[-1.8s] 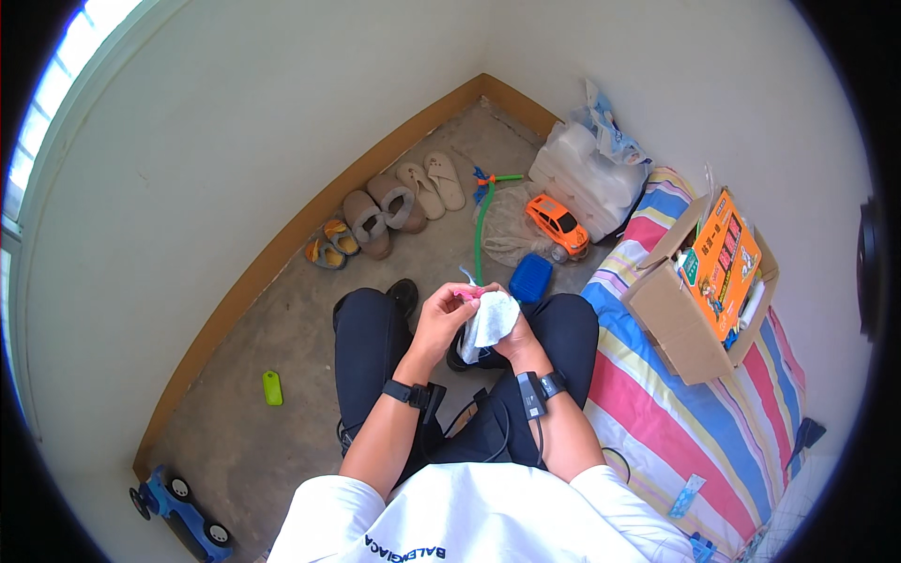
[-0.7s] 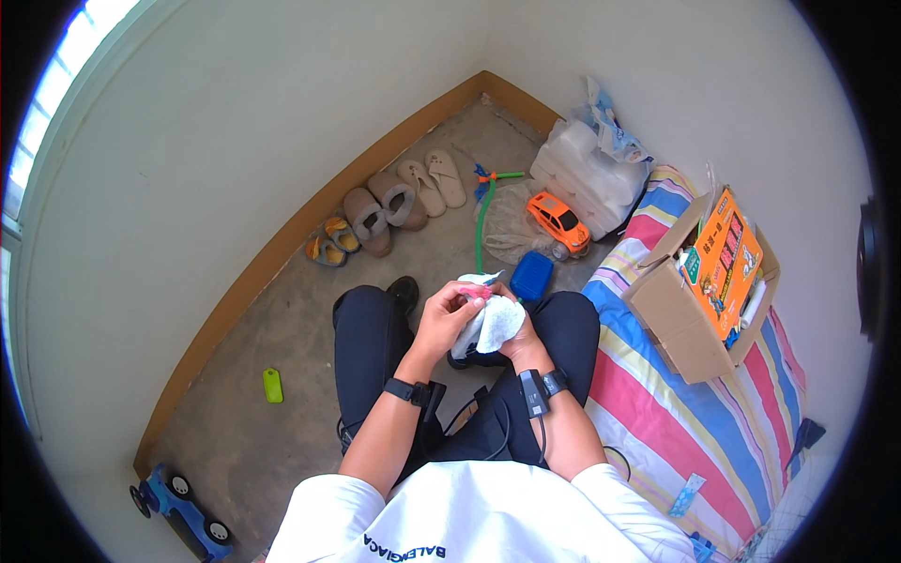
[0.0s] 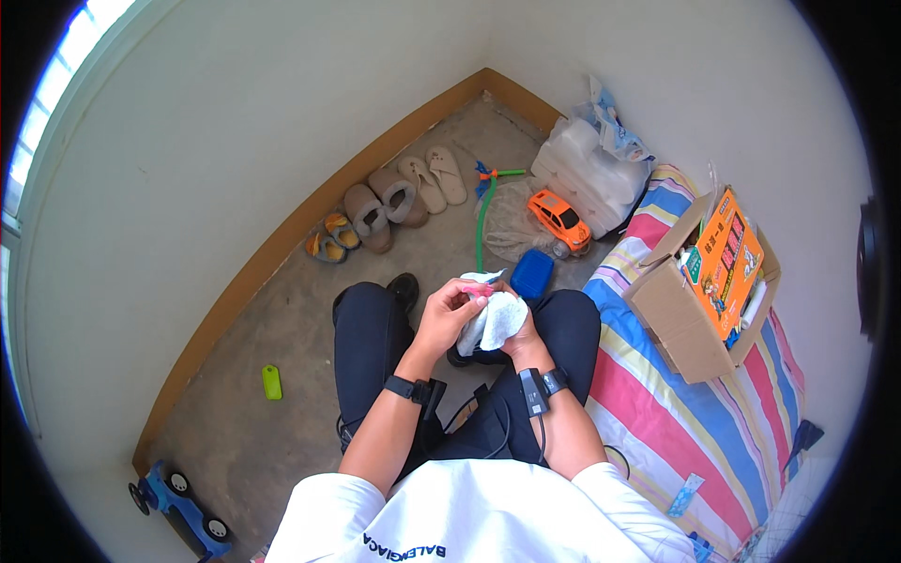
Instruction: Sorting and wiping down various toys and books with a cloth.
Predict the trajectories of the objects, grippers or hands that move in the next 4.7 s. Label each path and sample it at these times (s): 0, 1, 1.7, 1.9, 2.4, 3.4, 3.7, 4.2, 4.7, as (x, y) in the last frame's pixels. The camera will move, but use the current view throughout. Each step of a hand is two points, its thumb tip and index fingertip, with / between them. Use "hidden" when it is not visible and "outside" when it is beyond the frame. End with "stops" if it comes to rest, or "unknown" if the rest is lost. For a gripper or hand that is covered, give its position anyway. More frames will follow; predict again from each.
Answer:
small pink plastic toy: (479, 290) (463, 281) (472, 284) (469, 282) (483, 293) (479, 287) (460, 285) (462, 281) (709, 337)
white and blue dotted cloth: (494, 320) (498, 300) (496, 307) (493, 307) (500, 301) (498, 288) (476, 296) (519, 274) (608, 411)
left hand: (485, 300)/(487, 290) (472, 287)/(470, 276) (477, 294)/(476, 285) (469, 287)/(469, 279) (476, 296)/(481, 297) (475, 294)/(471, 284) (454, 293)/(454, 290) (454, 285)/(454, 293) (704, 335)/(698, 329)
right hand: (500, 292)/(491, 287) (509, 284)/(495, 277) (495, 286)/(489, 282) (494, 286)/(486, 284) (498, 285)/(489, 275) (502, 282)/(495, 272) (482, 280)/(471, 278) (542, 277)/(527, 263) (626, 408)/(620, 395)

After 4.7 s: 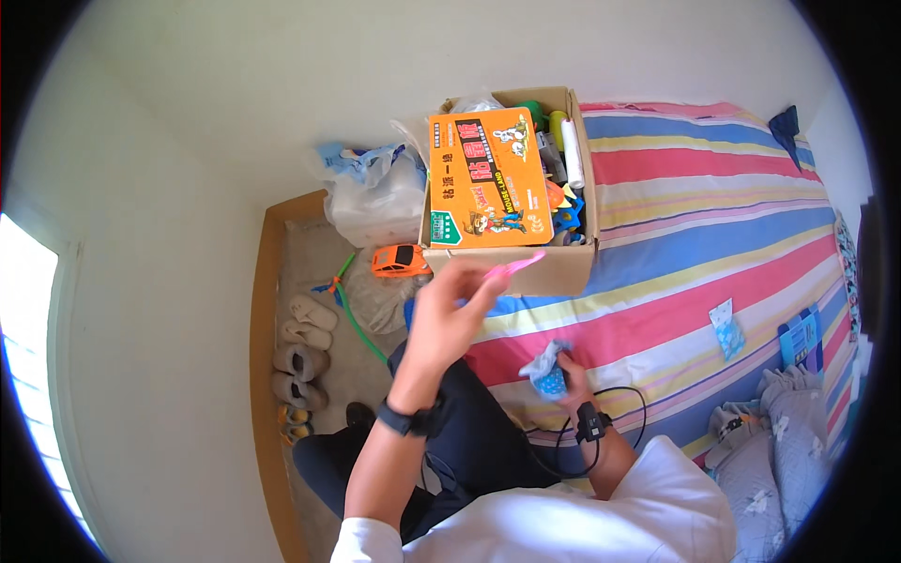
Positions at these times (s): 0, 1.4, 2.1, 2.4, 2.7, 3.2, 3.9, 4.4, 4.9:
white and blue dotted cloth: (548, 372) (296, 374) (270, 348) (285, 329) (325, 290) (315, 367) (346, 405) (352, 418) (357, 380)
blue toy pump with green hose: (412, 311) (412, 311) (413, 321) (389, 303) (277, 325) (231, 410) (318, 426) (369, 459) (355, 426)
left hand: (497, 278)/(491, 275) (348, 400)/(358, 390) (385, 364)/(376, 369) (346, 347)/(339, 344) (280, 336)/(273, 328) (209, 369)/(206, 356) (233, 383)/(234, 368) (253, 401)/(256, 381) (343, 457)/(350, 448)
right hand: (562, 354)/(546, 349) (308, 399)/(297, 356) (278, 350)/(262, 344) (297, 351)/(291, 314) (344, 266)/(320, 267) (313, 360)/(307, 351) (347, 401)/(326, 389) (351, 415)/(349, 407) (355, 360)/(339, 368)

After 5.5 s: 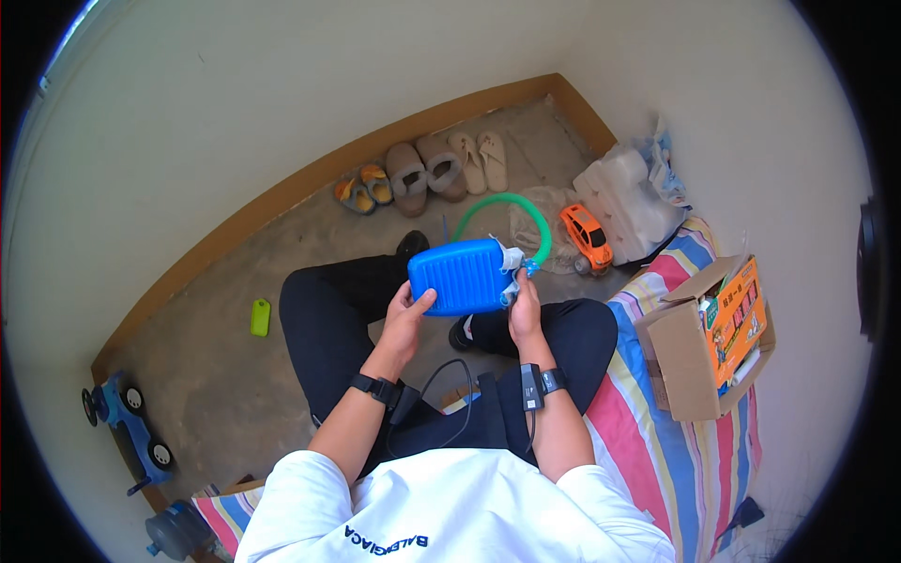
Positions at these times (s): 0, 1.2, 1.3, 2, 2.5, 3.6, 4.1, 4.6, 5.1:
white and blue dotted cloth: (514, 270) (456, 306) (456, 306) (473, 315) (488, 265) (481, 272) (458, 269) (422, 303) (480, 311)
blue toy pump with green hose: (459, 277) (448, 307) (448, 308) (457, 321) (464, 300) (457, 289) (453, 309) (442, 281) (424, 265)
left hand: (434, 290)/(430, 279) (455, 322)/(443, 294) (455, 324)/(444, 296) (459, 338)/(459, 311) (452, 333)/(470, 310) (454, 306)/(444, 287) (460, 324)/(452, 308) (422, 295)/(427, 290) (406, 279)/(405, 265)
right hand: (526, 270)/(507, 265) (466, 297)/(460, 272) (465, 298)/(459, 273) (479, 289)/(467, 299) (493, 276)/(481, 276) (480, 287)/(496, 262) (466, 296)/(467, 262) (441, 327)/(424, 306) (494, 289)/(481, 276)

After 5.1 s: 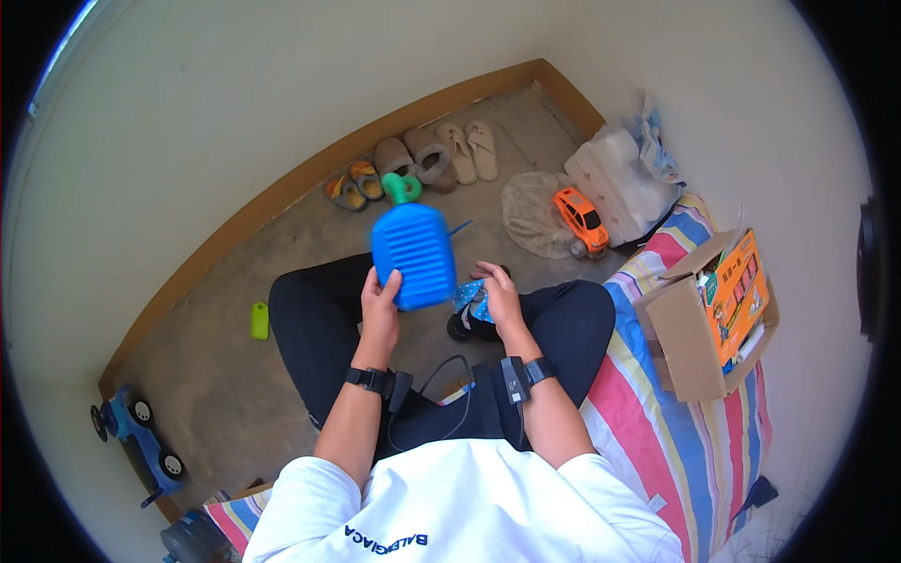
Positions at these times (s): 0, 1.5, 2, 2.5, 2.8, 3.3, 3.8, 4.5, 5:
white and blue dotted cloth: (474, 300) hidden hidden (478, 314) (485, 307) (490, 303) (471, 295) (441, 284) (493, 293)
blue toy pump with green hose: (414, 256) (465, 304) (455, 297) (448, 285) (451, 286) (448, 290) (445, 295) (424, 274) (488, 211)
left hand: (396, 271)/(395, 258) (443, 298)/(443, 290) (442, 311)/(438, 284) (457, 321)/(432, 273) (454, 315)/(431, 267) (450, 318)/(429, 268) (455, 313)/(424, 270) (425, 289)/(404, 262) (473, 215)/(444, 183)
right hand: (487, 277)/(473, 265) (451, 343)/(445, 338) (457, 311)/(450, 295) (491, 271)/(473, 275) (504, 257)/(479, 260) (493, 262)/(482, 259) (460, 288)/(457, 275) (444, 279)/(446, 257) (507, 305)/(494, 291)

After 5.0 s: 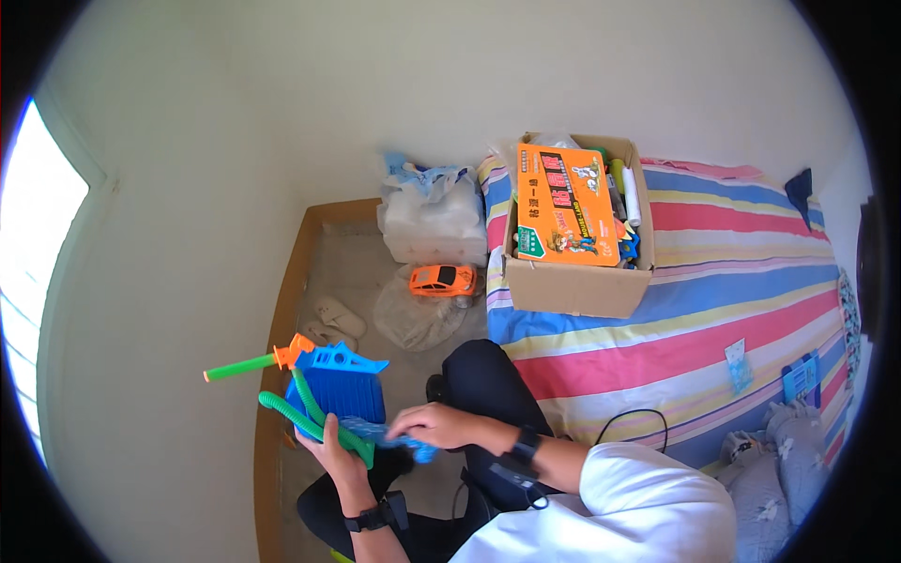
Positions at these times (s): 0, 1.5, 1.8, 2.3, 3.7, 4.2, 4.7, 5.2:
white and blue dotted cloth: (394, 439) (592, 367) (513, 343) (528, 360) (494, 333) (385, 444) (414, 464) (399, 468)
blue toy pump with green hose: (338, 398) (589, 190) stops
orange toy car: (442, 280) (442, 280) (442, 280) (446, 285) (354, 560) (374, 506) (399, 474) (398, 480)
left hand: (326, 417)/(300, 411) (443, 247)/(442, 242) (416, 334)/(413, 334) (456, 290)/(455, 301) outside/(367, 542) (406, 521)/(389, 499) (431, 477)/(405, 478) (417, 480)/(407, 482)
right hand: (411, 435)/(393, 437) (598, 372)/(598, 367) (532, 357)/(529, 352) (535, 371)/(532, 366) (502, 311)/(493, 318) (418, 439)/(395, 426) (427, 448)/(424, 454) (422, 455)/(416, 457)

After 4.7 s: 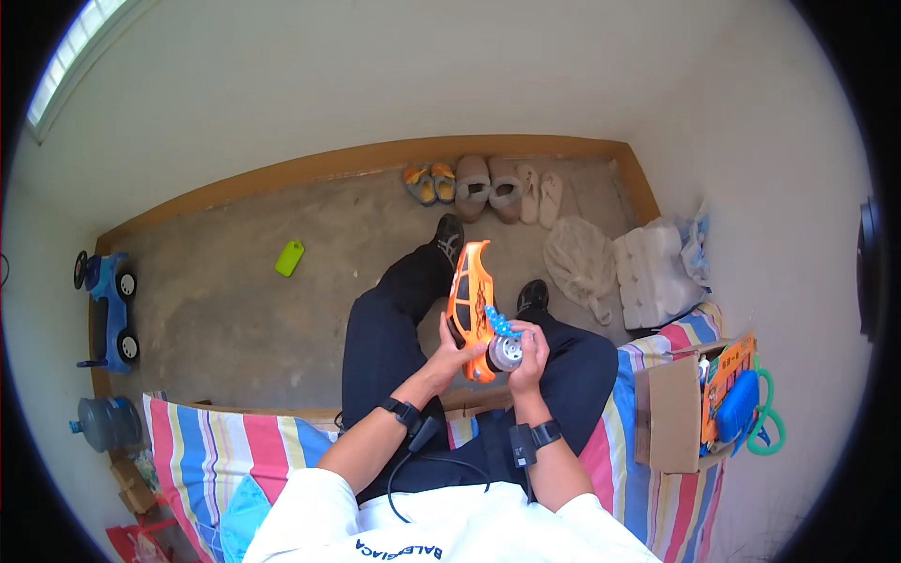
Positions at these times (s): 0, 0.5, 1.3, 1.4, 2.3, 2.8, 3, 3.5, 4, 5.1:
white and blue dotted cloth: (500, 324) (491, 310) (495, 311) (492, 317) (507, 312) (483, 306) (495, 316) (514, 314) (518, 329) (534, 335)
orange toy car: (474, 310) (457, 308) (437, 290) (438, 289) (480, 312) (462, 299) (482, 317) (488, 323) (467, 309) (514, 334)
left hand: (484, 343)/(451, 311) (465, 328)/(440, 313) (411, 312)/(445, 303) (411, 311)/(448, 303) (452, 333)/(471, 335) (441, 320)/(467, 321) (456, 332)/(476, 333) (466, 350)/(471, 316) (447, 333)/(456, 311) (469, 353)/(450, 288)
right hand: (527, 334)/(512, 331) (520, 331)/(507, 324) (512, 342)/(501, 317) (512, 342)/(501, 321) (512, 329)/(512, 309) (496, 352)/(484, 324) (503, 348)/(492, 318) (513, 329)/(515, 308) (535, 330)/(523, 324) (494, 345)/(484, 338)

